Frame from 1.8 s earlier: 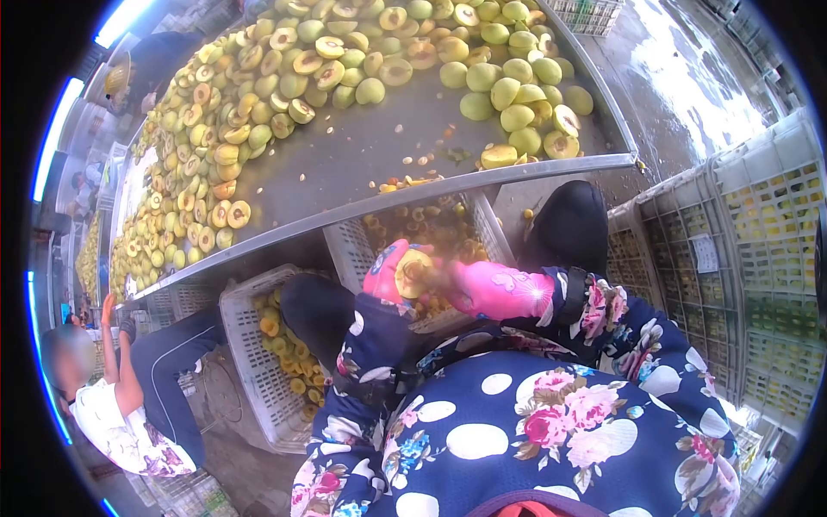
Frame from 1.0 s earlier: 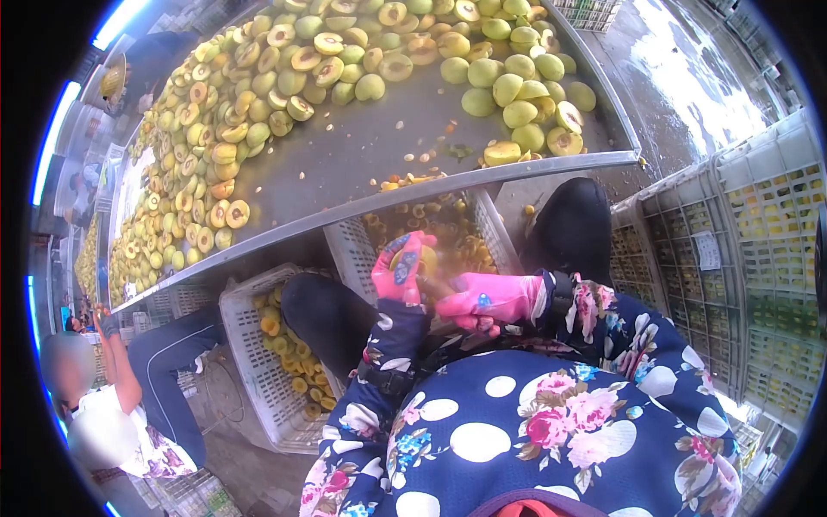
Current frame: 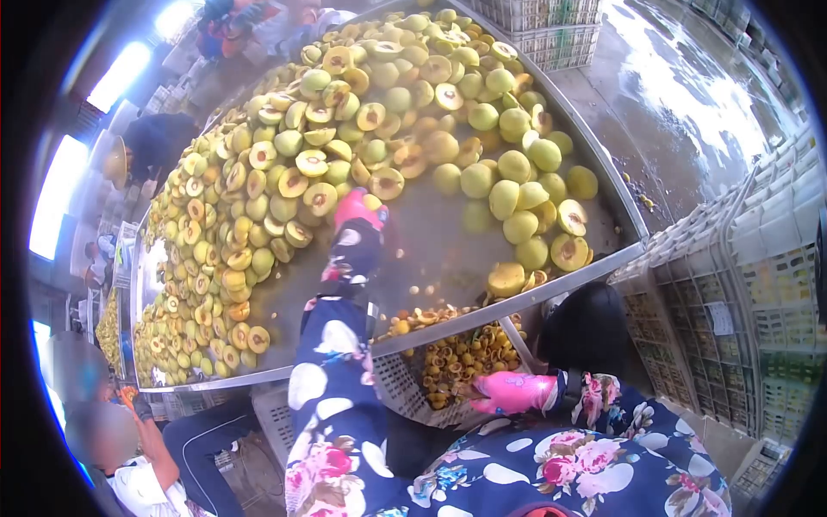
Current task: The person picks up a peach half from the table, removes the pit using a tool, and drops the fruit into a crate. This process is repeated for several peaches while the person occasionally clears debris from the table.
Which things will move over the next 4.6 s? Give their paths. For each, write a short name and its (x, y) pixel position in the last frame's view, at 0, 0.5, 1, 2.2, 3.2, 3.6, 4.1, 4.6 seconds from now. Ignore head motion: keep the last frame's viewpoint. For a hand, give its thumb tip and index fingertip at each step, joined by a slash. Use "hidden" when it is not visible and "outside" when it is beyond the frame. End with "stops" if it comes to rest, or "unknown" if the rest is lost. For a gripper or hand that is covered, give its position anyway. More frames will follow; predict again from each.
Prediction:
pitting knife: (468, 390) (452, 368) (456, 384) (483, 391) (468, 389) (463, 386) (463, 402) (456, 413)
yellow-green peach half: (370, 203) (397, 338) (428, 369) (430, 386) (446, 395) (447, 387) (444, 389) (440, 381)
left hand: (381, 206)/(367, 192) (369, 318)/(400, 307) (400, 351)/(427, 334) (399, 383)/(422, 354) (428, 384)/(426, 362) (434, 375)/(430, 359) (436, 373)/(445, 359) (422, 376)/(428, 355)
right hand: (474, 405)/(482, 394) (461, 396)/(469, 379) (464, 408)/(476, 387) (484, 417)/(483, 398) (466, 411)/(464, 404) (471, 405)/(453, 372) (473, 428)/(463, 420) (465, 434)/(481, 439)

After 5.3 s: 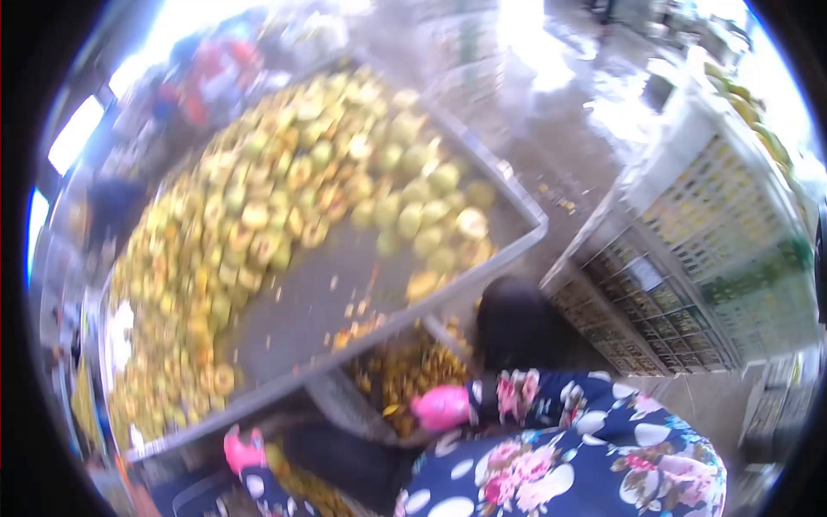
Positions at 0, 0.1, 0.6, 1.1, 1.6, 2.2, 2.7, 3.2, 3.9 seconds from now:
pitting knife: hidden hidden hidden (431, 380) (395, 379) (410, 366) (404, 383) (411, 383) (409, 397)
yellow-green peach half: (389, 242) (389, 242) (394, 242) (352, 324) (364, 368) (376, 371) (383, 375) (388, 370) (395, 374)
left hand: (247, 432)/(237, 424) (245, 379)/(242, 370) (400, 258)/(389, 228) (327, 305)/(358, 298) (331, 354)/(357, 338) (345, 359)/(362, 345) (350, 363)/(370, 348) (358, 362)/(373, 348) (372, 362)/(383, 353)
right hand: (429, 429)/(424, 421) (431, 423)/(430, 414) (435, 393)/(442, 401) (438, 397)/(440, 396) (407, 401)/(410, 394) (410, 390)/(416, 376) (412, 405)/(419, 387) (418, 403)/(416, 384) (417, 414)/(422, 420)

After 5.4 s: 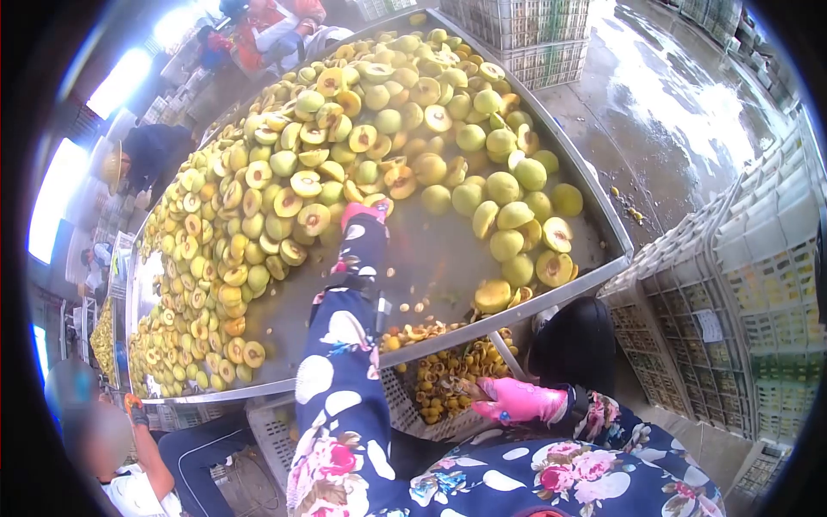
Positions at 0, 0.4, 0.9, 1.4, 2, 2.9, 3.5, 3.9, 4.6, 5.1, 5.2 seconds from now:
pitting knife: (470, 388) (476, 377) (450, 395) (458, 404) (452, 430) (430, 425) (458, 390) (446, 382) (434, 399) (443, 409) (445, 411)
peach half with reddish pit: (377, 206) (386, 277) (417, 436) (438, 439) (441, 450) (293, 456) hidden hidden hidden hidden hidden
yellow-green peach half: hidden hidden hidden hidden hidden hidden (320, 212) (327, 262) (405, 387) (425, 393) (428, 389)
left hand: (378, 208)/(366, 214) (387, 261)/(390, 244) (393, 368)/(423, 350) (428, 378)/(434, 365) (439, 403)/(449, 387) (276, 428)/(277, 421) (326, 215)/(306, 208) (315, 254)/(327, 246) (377, 368)/(399, 356) (398, 375)/(421, 368) (405, 368)/(423, 364)
right hand: (473, 408)/(483, 401) (473, 398)/(473, 394) (455, 422)/(463, 399) (466, 424)/(472, 404) (464, 448)/(481, 452) (456, 447)/(456, 440) (467, 396)/(469, 396) (451, 399)/(453, 398) (442, 428)/(452, 409) (450, 431)/(460, 416) (452, 430)/(459, 414)

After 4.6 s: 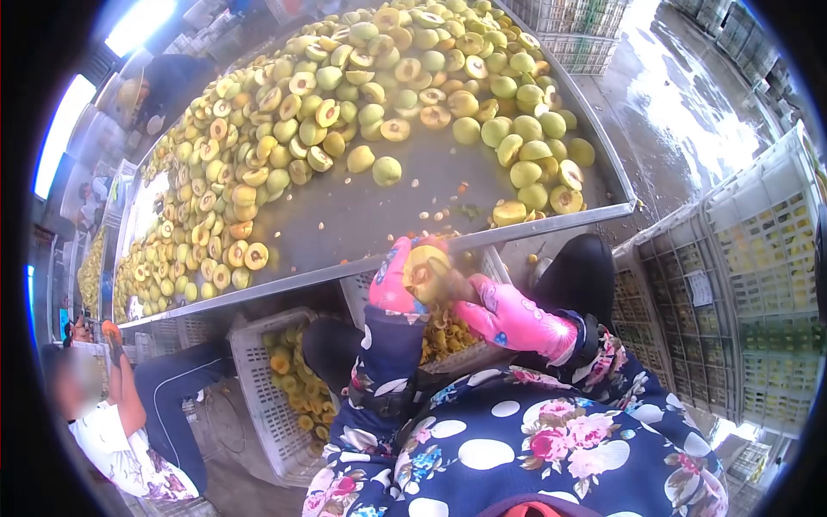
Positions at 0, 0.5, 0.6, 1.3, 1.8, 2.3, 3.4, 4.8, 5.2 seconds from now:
pitting knife: (454, 284) (458, 301) (459, 307) (456, 320) (443, 327) (452, 327) (471, 287) (463, 326) (464, 346)
yellow-green peach half: (425, 271) (445, 279) (445, 281) (451, 300) (386, 306) hidden hidden hidden hidden
yellow-green peach half: (386, 171) (386, 171) (386, 171) (386, 171) (386, 171) (386, 171) (424, 287) (460, 318) (429, 311)
left hand: (401, 246)/(424, 238) (424, 252)/(444, 254) (428, 252)/(444, 256) (439, 275)/(455, 276) (356, 288)/(374, 281) (353, 194)/(341, 181) (409, 265)/(430, 252) (474, 286)/(475, 276) (404, 283)/(417, 281)
right hand: (459, 314)/(468, 300) (463, 324)/(473, 313) (464, 327)/(472, 314) (463, 339)/(482, 351) (462, 356)/(468, 369) (460, 343)/(467, 335) (469, 310)/(475, 301) (465, 343)/(469, 355) (478, 372)/(500, 379)

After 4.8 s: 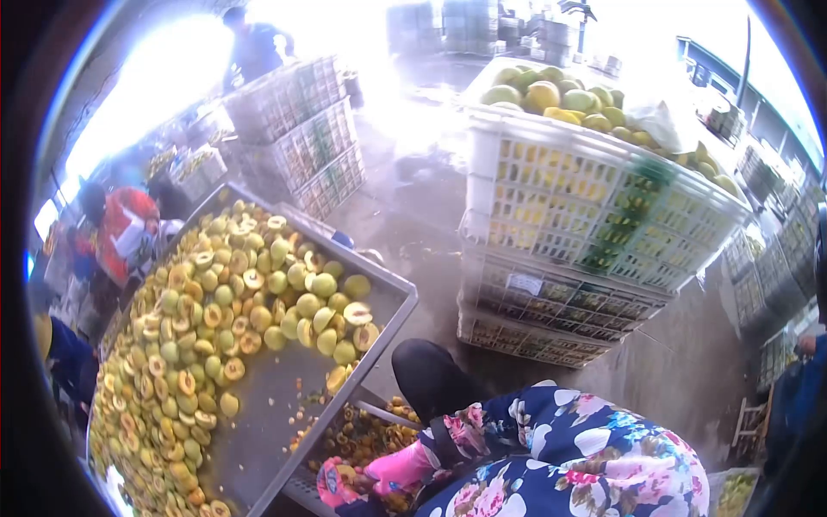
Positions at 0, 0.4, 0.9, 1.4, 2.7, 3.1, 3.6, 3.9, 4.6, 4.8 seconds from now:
pitting knife: (360, 478) (351, 496) (378, 481) (378, 465) (332, 466) (348, 473) (338, 488) (385, 491) (348, 450) (333, 463)
yellow-green peach half: (346, 477) (329, 484) hidden hidden hidden hidden hidden hidden hidden hidden
peach half with reddish pit: (234, 370) (234, 370) (234, 370) (234, 367) (308, 469) (329, 466) (324, 476) outside hidden hidden
left hand: (336, 452)/(336, 444) (298, 479)/(306, 471) (229, 506)/(226, 503) (235, 368)/(224, 359) (283, 465)/(295, 447) (305, 453)/(321, 447) (297, 474)/(311, 460) outside (236, 392)/(231, 391) (218, 420)/(223, 407)
right hand: (372, 487)/(383, 492) (377, 504)/(397, 498) (391, 487)/(399, 482) (388, 474)/(393, 467) (349, 484)/(350, 474) (363, 485)/(369, 474) (360, 493)/(373, 503) (396, 494)/(398, 491) (352, 457)/(366, 458) (338, 472)/(352, 470)

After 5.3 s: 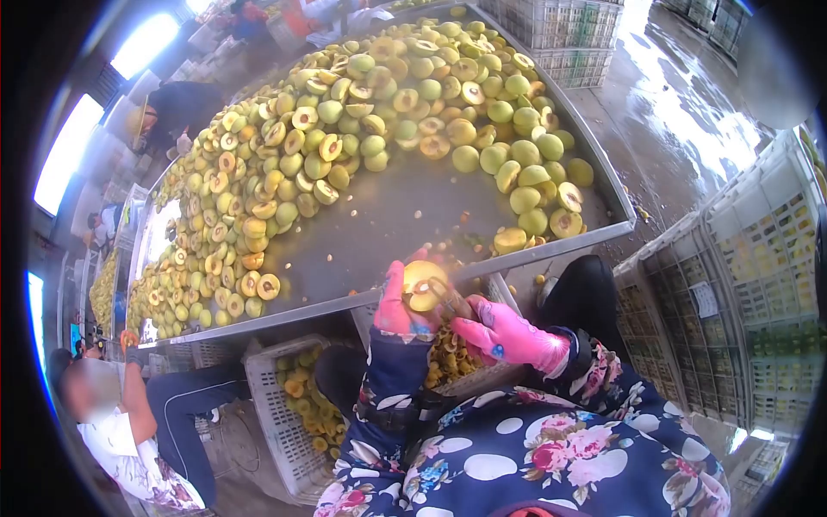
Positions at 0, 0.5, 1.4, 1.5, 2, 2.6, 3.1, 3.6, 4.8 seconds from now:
pitting knife: (451, 301) (455, 320) (460, 316) (465, 309) (450, 303) (475, 294) (463, 338) (454, 344) (451, 342)
yellow peach half: (423, 284) (444, 308) (432, 312) (434, 314) (448, 327) (464, 342) (425, 341) (434, 347) (444, 331)
left hand: (387, 265)/(418, 253) (414, 283)/(435, 276) (399, 289)/(427, 278) (396, 291)/(430, 280) (441, 314)/(449, 293) (442, 310)/(466, 310) (401, 313)/(431, 304) (405, 318)/(429, 304) (434, 309)/(430, 310)
right hand: (457, 326)/(465, 331) (459, 341)/(465, 331) (456, 340)/(461, 327) (451, 335)/(459, 318) (450, 331)/(453, 300) (464, 320)/(465, 301) (467, 363)/(473, 349) (459, 366)/(465, 351) (461, 359)/(451, 349)

